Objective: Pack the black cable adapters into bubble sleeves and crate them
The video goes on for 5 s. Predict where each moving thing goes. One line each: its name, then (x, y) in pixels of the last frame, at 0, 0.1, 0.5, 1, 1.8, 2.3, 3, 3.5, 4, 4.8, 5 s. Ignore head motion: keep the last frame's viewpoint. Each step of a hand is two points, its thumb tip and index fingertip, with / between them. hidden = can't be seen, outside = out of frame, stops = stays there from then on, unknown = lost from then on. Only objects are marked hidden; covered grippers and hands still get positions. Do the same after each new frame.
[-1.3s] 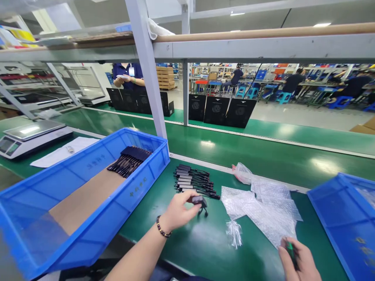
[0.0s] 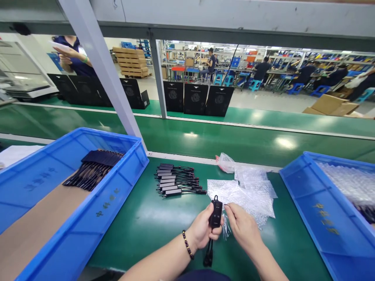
green craft knife: hidden hidden hidden hidden hidden (272, 232) (255, 233) (263, 248) (249, 247) outside outside
black cable adapter: (216, 215) (215, 215) (216, 215) (216, 216) (214, 204) (230, 224) (226, 212) (231, 210) (226, 222) (310, 235) (315, 236)
clear bubble sleeve: (252, 208) (252, 208) (252, 208) (252, 208) (252, 208) (273, 201) (234, 205) (238, 218) (231, 236) (313, 239) (317, 240)
left hand: (212, 201)/(220, 215) (212, 201)/(220, 214) (213, 201)/(219, 212) (213, 202)/(218, 212) (218, 221)/(219, 209) (226, 239)/(231, 231) (229, 223)/(231, 217) (231, 238)/(237, 225) (236, 248)/(240, 237) (165, 197)/(165, 193) (164, 197)/(163, 196)
right hand: (226, 208)/(226, 214) (225, 207)/(226, 215) (225, 208)/(227, 216) (222, 207)/(229, 220) (245, 212)/(250, 205) (272, 202)/(272, 212) (235, 215)/(239, 225) (238, 224)/(244, 234) (234, 214)/(238, 226) (326, 243)/(314, 241) (337, 248)/(322, 246)

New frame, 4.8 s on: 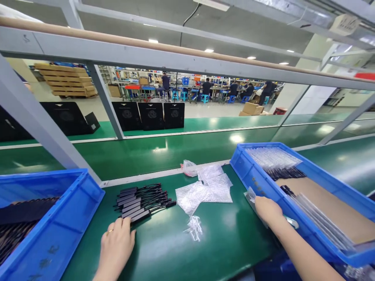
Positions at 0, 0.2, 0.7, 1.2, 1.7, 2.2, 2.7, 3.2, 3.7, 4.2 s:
green craft knife: (289, 222) (294, 225) (285, 221) (185, 242) hidden hidden hidden hidden hidden hidden
black cable adapter: (139, 217) (139, 217) (144, 220) (169, 214) (175, 217) (180, 221) stops
left hand: (130, 228)/(130, 224) (129, 229)/(129, 228) (134, 230)/(132, 233) (170, 194)/(166, 199) (171, 207)/(181, 212) (174, 211)/(183, 220) stops
right hand: (262, 205)/(257, 207) (267, 205)/(261, 208) (254, 202)/(252, 202) (173, 246)/(177, 258) (182, 241)/(187, 241) (187, 211)/(191, 218) (187, 210)/(192, 220) (187, 210)/(193, 220) (187, 210)/(193, 220) (189, 213)/(197, 225)

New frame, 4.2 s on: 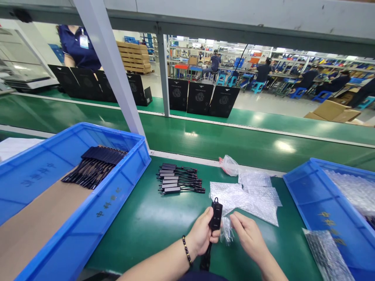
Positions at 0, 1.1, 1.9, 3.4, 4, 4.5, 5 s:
green craft knife: hidden hidden (253, 237) outside outside outside hidden
black cable adapter: (216, 216) (220, 211) (228, 205) (316, 245) (317, 245) (317, 241) (320, 250)
clear bubble sleeve: (227, 198) (233, 196) (236, 202) (321, 252) (321, 252) (321, 249) (326, 257)
left hand: (213, 205)/(216, 215) (221, 226)/(223, 212) (229, 231)/(229, 220) (198, 209)/(195, 204) (166, 192)/(163, 187) unknown
right hand: (228, 214)/(234, 230) (232, 201)/(232, 209) (237, 208)/(240, 218) (334, 263)/(321, 258) (335, 263)/(320, 259) (325, 250)/(328, 250) (291, 231)/(291, 235)

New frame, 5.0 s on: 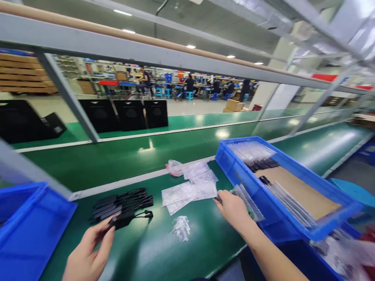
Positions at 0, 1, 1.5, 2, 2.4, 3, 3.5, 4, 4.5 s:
green craft knife: hidden hidden hidden hidden hidden hidden (209, 218) (204, 201) (195, 201)
black cable adapter: (122, 220) (160, 226) (166, 225) (171, 223) (172, 226) (171, 227) (167, 225) (163, 212) (168, 214)
left hand: (112, 232)/(111, 225) (138, 232)/(153, 232) unknown

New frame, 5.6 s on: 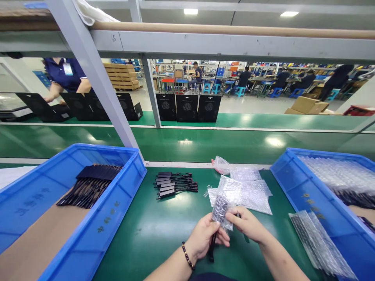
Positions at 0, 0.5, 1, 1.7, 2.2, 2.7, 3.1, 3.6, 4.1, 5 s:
green craft knife: (244, 232) (245, 236) (298, 255) outside hidden hidden hidden hidden (252, 228) hidden
black cable adapter: (219, 211) (221, 209) (224, 215) (312, 230) hidden hidden hidden hidden hidden hidden
black cable adapter: (167, 193) (167, 193) (167, 193) (167, 193) (167, 193) (172, 196) (199, 206) (206, 208) (212, 215) (212, 215)
clear bubble sleeve: (225, 203) (225, 214) (228, 221) (315, 236) hidden hidden hidden hidden hidden hidden
left hand: (221, 222)/(224, 219) (223, 232)/(226, 219) (227, 231)/(226, 223) (196, 218)/(195, 214) (161, 201)/(162, 195) (168, 202)/(170, 198) (199, 197)/(192, 183) (201, 200)/(212, 207) (207, 207)/(213, 215) (208, 207)/(213, 212)
right hand: (225, 213)/(233, 225) (222, 229)/(228, 242) (231, 219)/(235, 232) (314, 239)/(306, 240) unknown

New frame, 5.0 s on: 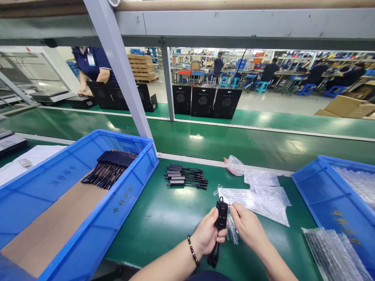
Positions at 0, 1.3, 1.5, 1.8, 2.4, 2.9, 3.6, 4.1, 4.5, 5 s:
green craft knife: hidden hidden hidden hidden (256, 239) (259, 236) (256, 238) (300, 262) outside outside
black cable adapter: (221, 215) (215, 201) (222, 208) (223, 212) (227, 217) (231, 206) (233, 215) (226, 218) (252, 228) (338, 254)
clear bubble sleeve: (236, 197) (238, 197) (240, 197) (240, 199) (238, 197) (237, 197) (237, 221) (229, 225) (254, 234) (340, 261)
left hand: (219, 207)/(223, 213) (218, 212)/(219, 208) (222, 221)/(224, 206) (224, 225)/(222, 203) (228, 227)/(226, 207) (230, 228)/(233, 219) (230, 224)/(235, 228) (233, 233)/(235, 224) (243, 250)/(243, 237) (218, 222)/(216, 218)
right hand: (230, 206)/(235, 218) (229, 199)/(229, 204) (238, 202)/(238, 207) (244, 213)/(235, 216) (238, 210)/(244, 224) (237, 216)/(241, 229) (241, 207)/(251, 222) (229, 216)/(232, 225) (260, 233)/(267, 248) (330, 253)/(321, 253)

